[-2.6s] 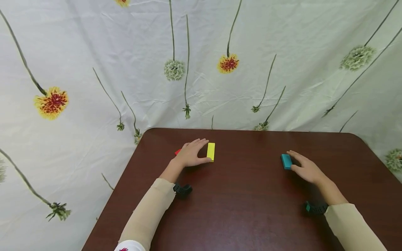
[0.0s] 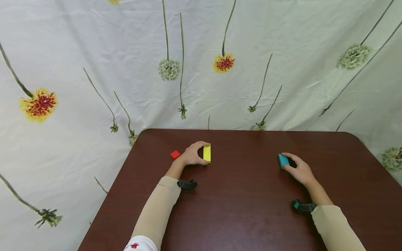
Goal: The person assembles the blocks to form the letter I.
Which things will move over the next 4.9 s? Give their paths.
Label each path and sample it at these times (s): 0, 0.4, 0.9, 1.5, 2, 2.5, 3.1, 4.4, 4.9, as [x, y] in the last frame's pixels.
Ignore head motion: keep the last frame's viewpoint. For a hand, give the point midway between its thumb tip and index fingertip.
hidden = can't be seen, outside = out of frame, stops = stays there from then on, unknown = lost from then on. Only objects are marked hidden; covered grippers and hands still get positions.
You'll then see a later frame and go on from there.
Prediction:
yellow rectangular block: [207, 153] [209, 152] [212, 153] [219, 153] [223, 156] [228, 159] [234, 163] [237, 168] [237, 169]
left hand: [201, 153] [203, 151] [207, 153] [213, 153] [217, 156] [222, 159] [228, 163] [232, 168] [232, 169]

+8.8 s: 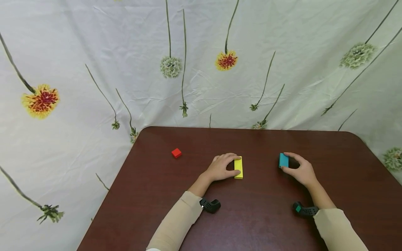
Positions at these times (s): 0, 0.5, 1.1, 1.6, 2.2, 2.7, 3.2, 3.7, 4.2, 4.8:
teal rectangular block: [284, 160] [281, 163] [273, 165] [266, 168] [254, 174] [247, 179] [240, 185] [239, 187] stops
right hand: [275, 159] [271, 161] [264, 164] [257, 167] [245, 173] [237, 178] [231, 184] [229, 187] stops

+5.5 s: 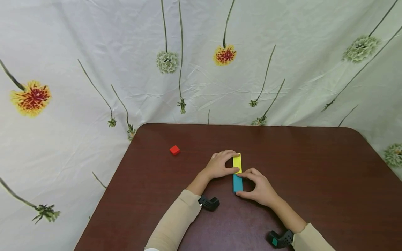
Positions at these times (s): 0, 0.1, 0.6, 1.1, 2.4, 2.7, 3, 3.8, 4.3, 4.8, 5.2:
right hand: [228, 184] [228, 184] [229, 182] [231, 172] [229, 170] unknown

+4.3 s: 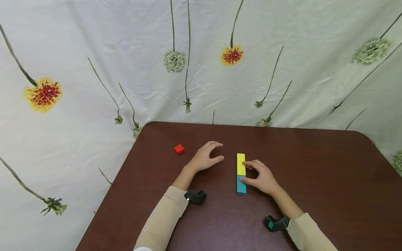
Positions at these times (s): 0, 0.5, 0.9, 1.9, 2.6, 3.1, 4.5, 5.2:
small red block: [179, 149] [179, 149] [179, 148] [179, 148] [179, 148] [181, 148] [197, 139] [210, 140]
left hand: [215, 151] [198, 147] [186, 146] [172, 147] [172, 148] [174, 147] [190, 138] [203, 140]

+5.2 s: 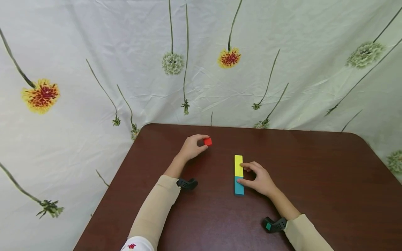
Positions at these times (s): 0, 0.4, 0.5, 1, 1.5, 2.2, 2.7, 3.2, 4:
small red block: [208, 142] [218, 144] [221, 144] [229, 145] [235, 148] [238, 149] [238, 149] [239, 150] hidden
left hand: [201, 142] [211, 143] [214, 143] [222, 144] [227, 147] [231, 148] stops

